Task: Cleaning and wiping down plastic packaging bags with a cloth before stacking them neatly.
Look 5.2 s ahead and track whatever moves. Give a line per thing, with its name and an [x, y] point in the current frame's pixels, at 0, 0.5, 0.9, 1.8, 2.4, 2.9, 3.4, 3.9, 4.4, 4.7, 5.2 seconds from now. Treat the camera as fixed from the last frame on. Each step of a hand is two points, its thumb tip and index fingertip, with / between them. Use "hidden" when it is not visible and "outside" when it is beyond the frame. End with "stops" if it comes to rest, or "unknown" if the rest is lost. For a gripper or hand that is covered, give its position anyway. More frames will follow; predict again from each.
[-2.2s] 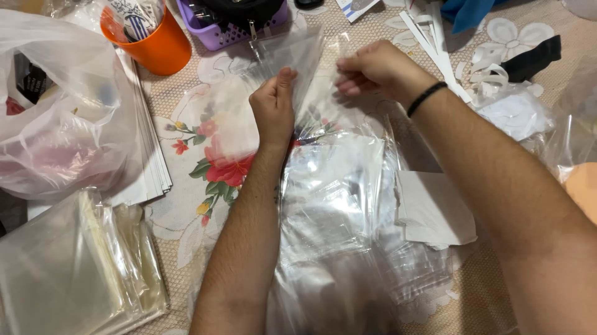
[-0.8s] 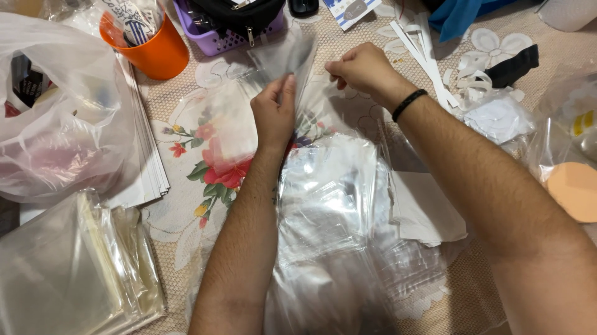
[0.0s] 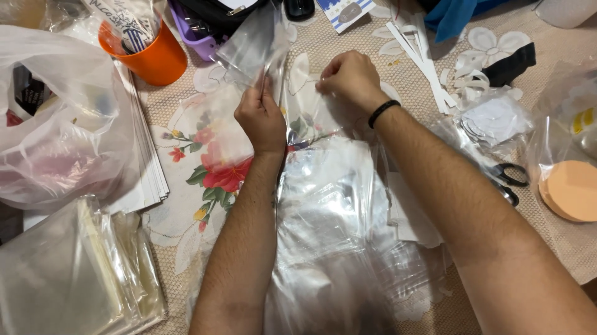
small stack of clear plastic bags: [252, 70] [274, 96] [275, 104] [274, 120] stops
clear plastic bag: hidden hidden hidden hidden hidden [324, 301] [324, 301] [324, 301] [324, 303] [330, 282] [333, 283]
left hand: [267, 81]/[262, 67] [305, 112]/[323, 63] [331, 88]/[301, 49] [343, 146]/[320, 86] outside outside/[174, 334] outside outside outside outside outside
right hand: [315, 86]/[320, 84] [326, 28]/[326, 57] [354, 92]/[369, 51] outside/[238, 253] outside [319, 268]/[317, 266] [311, 251]/[309, 228] outside/[409, 329] outside outside outside

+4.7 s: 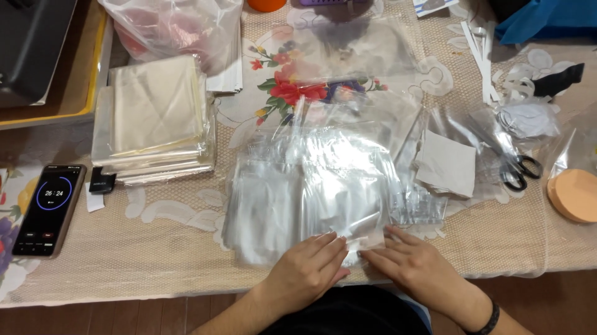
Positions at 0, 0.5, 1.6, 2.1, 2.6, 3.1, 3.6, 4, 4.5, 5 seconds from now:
clear plastic bag: [347, 200] [348, 203] [323, 175] [350, 190] [351, 188] [371, 171] [360, 186] [365, 188] [354, 148] [356, 194]
left hand: [351, 270]/[348, 249] [344, 271]/[340, 252] [286, 203]/[287, 186] [322, 206]/[312, 221] [319, 176]/[327, 177] [328, 206]/[316, 220] [325, 214]/[342, 206] [349, 242]/[356, 206] [306, 145]/[307, 116] [339, 223]/[344, 213]
right hand: [374, 267]/[360, 249] [362, 284]/[358, 261] [384, 284]/[362, 260] [368, 285]/[348, 254] [361, 185]/[356, 176] [360, 226]/[362, 210] [357, 223]/[352, 211] [367, 224]/[363, 217] [397, 190]/[395, 168] [372, 216]/[364, 210]

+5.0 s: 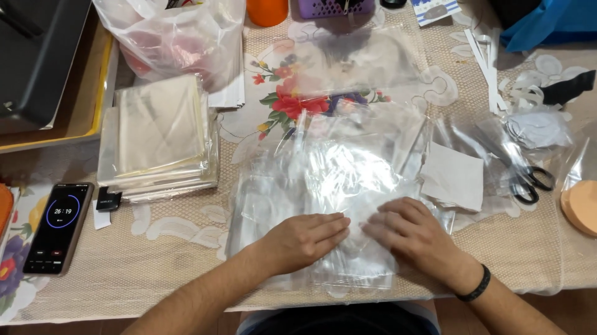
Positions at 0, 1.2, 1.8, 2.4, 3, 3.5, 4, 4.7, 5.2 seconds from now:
white wiping cloth: [452, 178] [488, 152] [300, 202] [321, 170] [344, 191] [475, 82] [442, 117] [381, 133] [506, 164]
clear plastic bag: [359, 209] [334, 73] [274, 33] [268, 29] [284, 38] [384, 48] [354, 70] [325, 76] [325, 75]
left hand: [342, 242]/[346, 231] [294, 55]/outside [267, 37]/[274, 8] outside outside outside outside outside outside
right hand: [375, 234]/[367, 227] [496, 162]/[492, 148] [293, 232]/[293, 189] [313, 198]/[302, 179] [347, 215]/[320, 194] [505, 89]/[478, 58] [489, 113]/[435, 77] [357, 124]/[352, 122] [513, 159]/[514, 141]

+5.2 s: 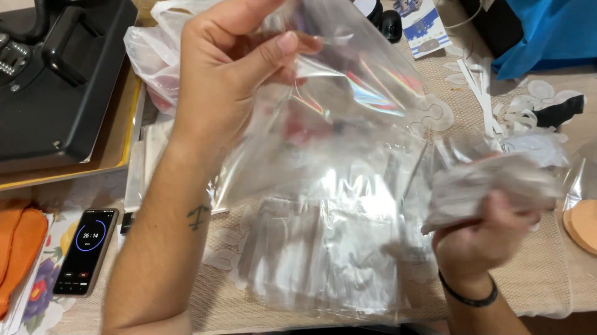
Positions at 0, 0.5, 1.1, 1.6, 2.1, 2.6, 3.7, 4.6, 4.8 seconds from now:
white wiping cloth: [485, 191] [423, 168] [329, 268] [315, 236] [347, 276] [356, 268] [367, 178] [365, 178] [327, 175]
clear plastic bag: [322, 116] [320, 131] [318, 228] [313, 234] [297, 188] [338, 78] [355, 96] stops
left hand: [299, 40]/outside [290, 116]/[283, 69] [303, 185]/[307, 168] [306, 186]/[310, 168] [282, 164]/[283, 143] [349, 84]/[371, 67] [324, 320]/[340, 272] [414, 235]/[393, 186] [411, 234]/[392, 184]
right hand: [491, 187]/[492, 170] [444, 162]/[429, 139] [361, 287]/[314, 269] [341, 279]/[311, 247] [351, 265]/[336, 277] [347, 259]/[337, 265] [375, 194]/[354, 175] [338, 198]/[338, 169] [302, 195]/[301, 170]

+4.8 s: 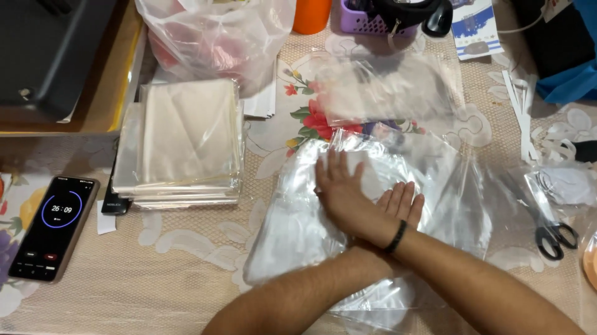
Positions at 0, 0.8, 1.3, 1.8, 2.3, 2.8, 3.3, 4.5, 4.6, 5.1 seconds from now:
white wiping cloth: [354, 177] [329, 173] [324, 187] [516, 213] [535, 221] stops
large pile of clear plastic bags: [331, 228] [331, 228] [331, 228] [331, 228] [338, 240] [361, 218] [357, 209] [376, 222] [376, 222] [371, 226]
left hand: [434, 254]/[421, 197] [440, 259]/[425, 200] [444, 257]/[431, 202] [386, 232]/[385, 202] [340, 237]/[346, 210] [315, 207]/[317, 199] [328, 172]/[327, 137] [413, 193]/[394, 170] [414, 193]/[391, 173] [364, 208]/[370, 211]
right hand: [317, 192]/[319, 163] [333, 178]/[322, 166] [327, 182]/[323, 175] [525, 197]/[512, 187] [383, 258]/[390, 210] [418, 220]/[421, 211] [398, 220]/[428, 175] [379, 278]/[381, 255] [379, 277]/[381, 254] [375, 286]/[377, 269]

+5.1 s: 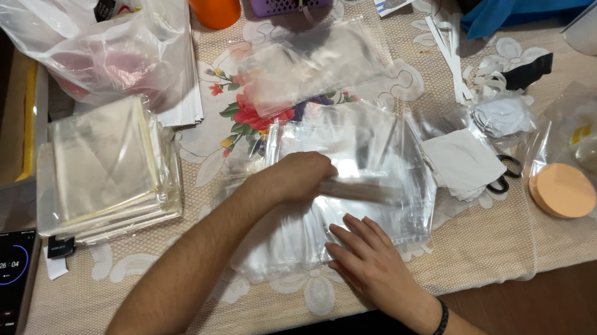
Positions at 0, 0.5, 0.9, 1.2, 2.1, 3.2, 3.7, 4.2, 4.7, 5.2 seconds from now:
white wiping cloth: [463, 163] [463, 163] [463, 163] [463, 163] [463, 163] [463, 163] [463, 163] [446, 157] [330, 208] [291, 210]
large pile of clear plastic bags: [317, 205] [311, 227] [297, 252] [273, 272] [288, 216] [297, 214] stops
clear plastic bag: hidden hidden [326, 172] [325, 174] [399, 122] [361, 215] [323, 210] [299, 212] stops
left hand: [308, 189]/[313, 191] [291, 203]/[320, 197] [294, 226]/[300, 215] [261, 251]/[267, 241] [296, 186]/[315, 109] [276, 216]/[281, 204] [253, 205]/[251, 181] [255, 245]/[244, 189] [261, 263]/[249, 201] [261, 264]/[250, 204]
right hand: [330, 262]/[328, 245] [393, 230]/[387, 215] [341, 161]/[351, 122] [327, 159]/[337, 148] [502, 59]/[491, 44] [446, 212]/[449, 195] [438, 172]/[463, 146] [438, 178]/[454, 163] [317, 229]/[308, 192] [310, 219]/[307, 196]

